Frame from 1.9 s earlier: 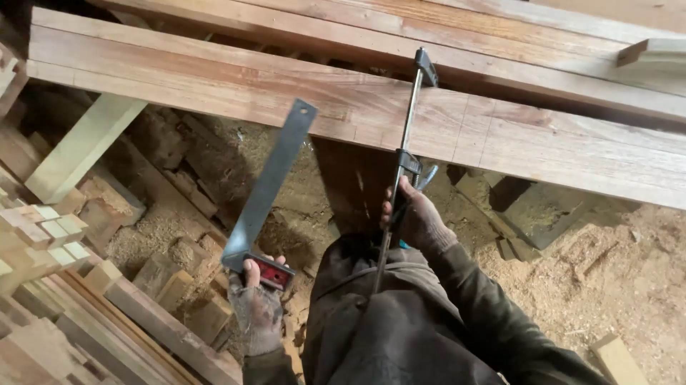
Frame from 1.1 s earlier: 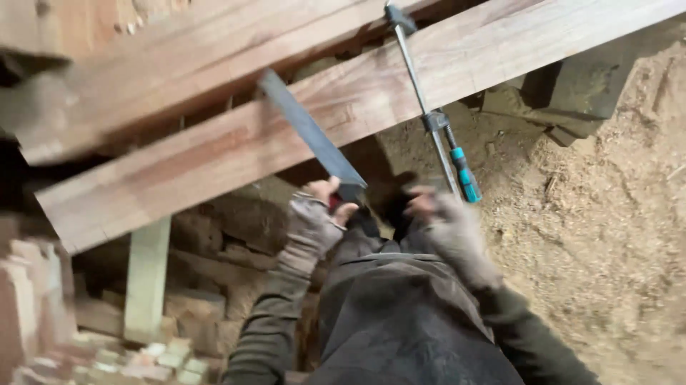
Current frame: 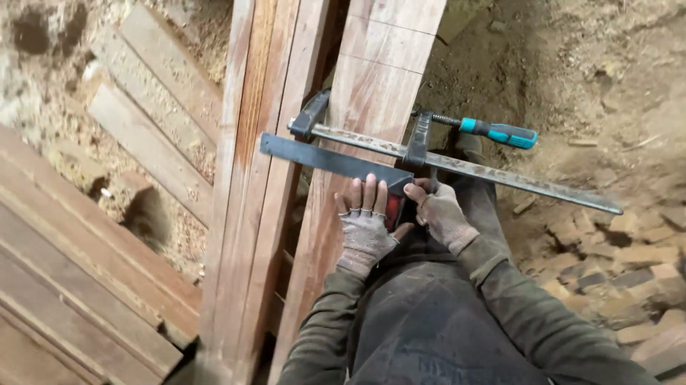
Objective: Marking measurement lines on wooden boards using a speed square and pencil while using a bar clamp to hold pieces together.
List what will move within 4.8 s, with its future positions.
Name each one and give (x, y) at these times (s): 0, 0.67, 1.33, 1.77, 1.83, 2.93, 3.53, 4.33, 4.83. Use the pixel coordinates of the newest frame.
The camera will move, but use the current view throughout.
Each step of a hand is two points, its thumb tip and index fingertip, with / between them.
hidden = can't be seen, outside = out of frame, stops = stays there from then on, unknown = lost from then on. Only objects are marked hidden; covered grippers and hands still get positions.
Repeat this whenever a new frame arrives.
steel try square with red handle: (348, 166) (347, 164) (346, 163) (342, 163) (343, 162) (341, 164) (323, 157) (323, 157) (333, 160)
gray-blue marking pen: (433, 180) (431, 188) (430, 190) (516, 247) (482, 221) (473, 215) (360, 140) (378, 153) (408, 157)
left hand: (410, 227)/(383, 182) (407, 216)/(386, 179) (405, 213)/(385, 177) (402, 213)/(380, 179) stops
right hand: (404, 185)/(406, 187) (406, 190)/(406, 189) (407, 189)/(404, 191) (481, 215)/(489, 204) (453, 191)/(460, 173) (459, 208)/(449, 174) (326, 137)/(323, 130) (347, 153)/(344, 149) (372, 149)/(368, 145)

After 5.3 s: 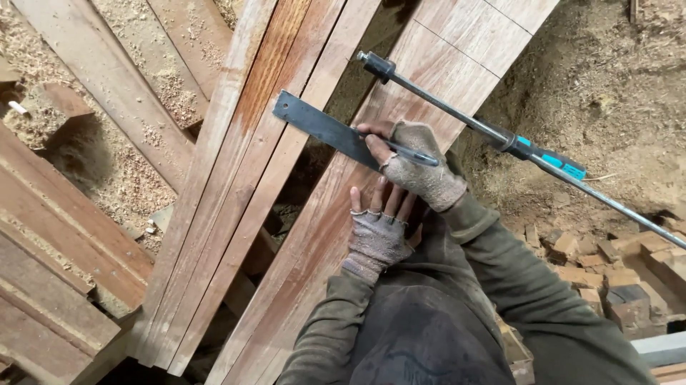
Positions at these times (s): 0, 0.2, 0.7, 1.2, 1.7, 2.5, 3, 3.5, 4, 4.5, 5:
steel try square with red handle: (345, 140) (348, 141) (352, 146) (346, 140) (348, 142) (348, 137) (355, 145) (354, 142) (364, 143) (371, 142) (372, 146)
gray-blue marking pen: (401, 150) (426, 161) (455, 172) (423, 159) (420, 155) (409, 146) (459, 174) (450, 174) (439, 149) (346, 91) (468, 177)
right hand: (365, 132)/(357, 121) (384, 146)/(380, 141) (417, 158)/(408, 148) (382, 147)/(376, 140) (381, 140)/(372, 133) (371, 140)/(364, 136) (417, 164)/(410, 160) (403, 168)/(399, 162) (415, 168)/(432, 166) (337, 117)/(344, 124) (446, 185)/(445, 179)

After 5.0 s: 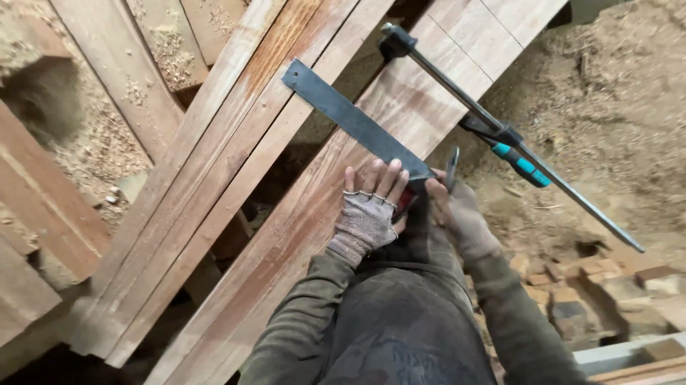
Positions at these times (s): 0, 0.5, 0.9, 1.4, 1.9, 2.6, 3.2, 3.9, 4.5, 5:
steel try square with red handle: (367, 132) (337, 172) (344, 164) (346, 165) (345, 163) (325, 142) (335, 151) (336, 151) (343, 150) (330, 141)
gray-blue marking pen: (451, 171) (409, 197) (420, 192) (420, 190) (428, 190) (382, 160) (428, 194) (413, 158) (338, 106) (383, 160)
left hand: (402, 218)/(407, 173) (391, 243)/(382, 198) (393, 231)/(388, 190) (395, 229)/(391, 190) (390, 229)/(390, 189) (390, 230)/(386, 190) (390, 229)/(386, 188) (390, 227)/(387, 188) (387, 222)/(386, 186) (391, 228)/(388, 189)
right hand: (431, 177)/(430, 172) (387, 209)/(388, 205) (398, 199)/(394, 194) (400, 198)/(395, 193) (404, 195)/(400, 196) (353, 143)/(345, 129) (396, 180)/(387, 176) (390, 177)/(400, 176) (315, 120)/(323, 125) (345, 147)/(340, 131)

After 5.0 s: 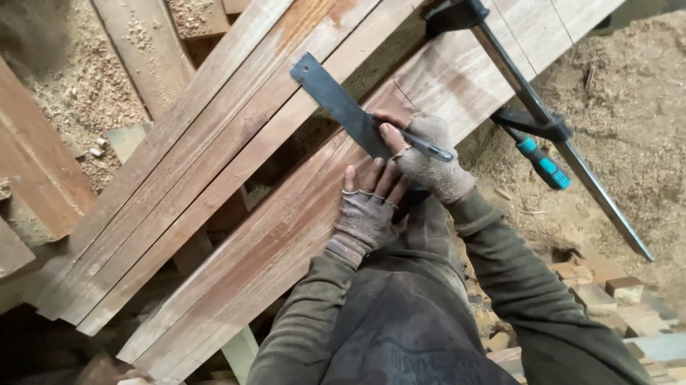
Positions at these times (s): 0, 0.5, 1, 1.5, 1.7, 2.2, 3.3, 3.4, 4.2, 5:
steel try square with red handle: (354, 118) (363, 129) (363, 127) (368, 129) (366, 126) (345, 214) (203, 287) (192, 289) (179, 317) (179, 314)
gray-blue marking pen: (418, 142) (472, 201) (430, 134) (406, 86) (435, 141) (475, 192) (256, 295) (225, 276) (205, 280) (197, 299)
left hand: (405, 216)/(410, 175) (405, 214)/(411, 173) (405, 216)/(411, 173) (407, 212)/(412, 175) (406, 210)/(410, 188) (398, 265)/(375, 253) (251, 306)/(256, 295) (250, 312)/(255, 298) (221, 334)/(229, 322) (225, 331)/(231, 317)
right hand: (380, 123)/(376, 106) (444, 185)/(433, 177) (409, 152)/(423, 156) (361, 99)/(352, 85) (406, 154)/(395, 133) (448, 205)/(423, 202) (249, 296)/(230, 295) (227, 278)/(204, 280) (213, 282)/(190, 281) (204, 297)/(183, 299)

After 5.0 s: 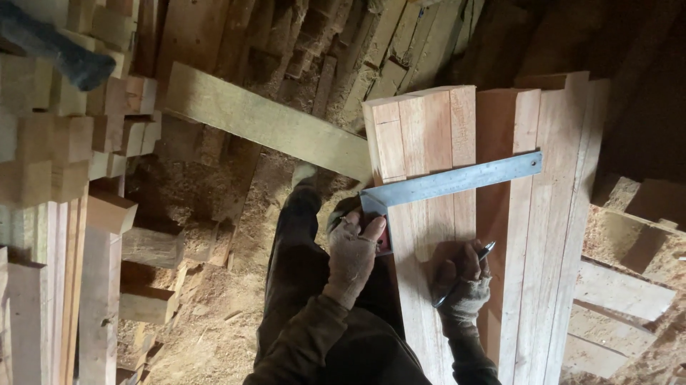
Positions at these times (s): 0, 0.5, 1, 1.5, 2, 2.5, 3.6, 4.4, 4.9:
steel try square with red handle: (437, 184) (437, 180) (437, 179) (442, 176) (460, 172) (440, 178) (438, 178) (439, 177) (437, 157)
gray-blue marking pen: (465, 273) (465, 273) (465, 271) (486, 211) (451, 180) (539, 170) (550, 160) (521, 166) (485, 235)
left hand: (382, 219)/(376, 207) (381, 215)/(378, 207) (381, 216)/(359, 207) (389, 215)/(372, 216) (392, 210)/(370, 209) (387, 210)/(364, 207) (384, 206)/(365, 203) (383, 210)/(367, 211) (380, 190)/(363, 190)
right hand: (452, 263)/(469, 247) (453, 262)/(470, 246) (453, 261)/(471, 245) (450, 197)/(441, 186) (408, 173)/(407, 168) (496, 151)/(495, 153) (490, 146)/(491, 147) (468, 155)/(471, 152) (478, 206)/(480, 197)

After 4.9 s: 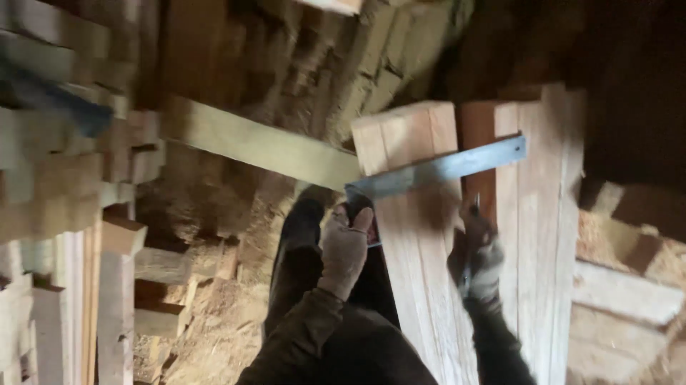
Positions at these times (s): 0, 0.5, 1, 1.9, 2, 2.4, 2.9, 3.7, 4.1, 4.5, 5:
steel try square with red handle: (423, 173) (416, 149) (418, 146) (452, 136) (450, 134) (402, 154) (421, 151) (420, 152) (402, 157) (417, 152) (386, 229)
gray-blue marking pen: (471, 248) (450, 242) (449, 242) (431, 138) (426, 135) (452, 144) (519, 135) (524, 127) (446, 130) (488, 132) (456, 265)
left hand: (370, 208)/(356, 207) (361, 187)/(360, 187) (359, 186)/(359, 185) (370, 183)/(362, 189) (373, 185)/(364, 188) (366, 186)/(355, 191) (365, 188)/(353, 192) (363, 189)/(353, 193) (362, 187)/(351, 190) (362, 189)/(350, 191) (347, 237)/(342, 230)
right hand: (464, 220)/(464, 212) (446, 230)/(447, 219) (440, 231)/(444, 220) (385, 135)/(384, 134) (379, 129)/(378, 129) (403, 137)/(401, 134) (461, 120)/(456, 117) (470, 120)/(471, 117) (395, 128)/(393, 125) (445, 127)/(440, 125) (446, 259)/(452, 231)

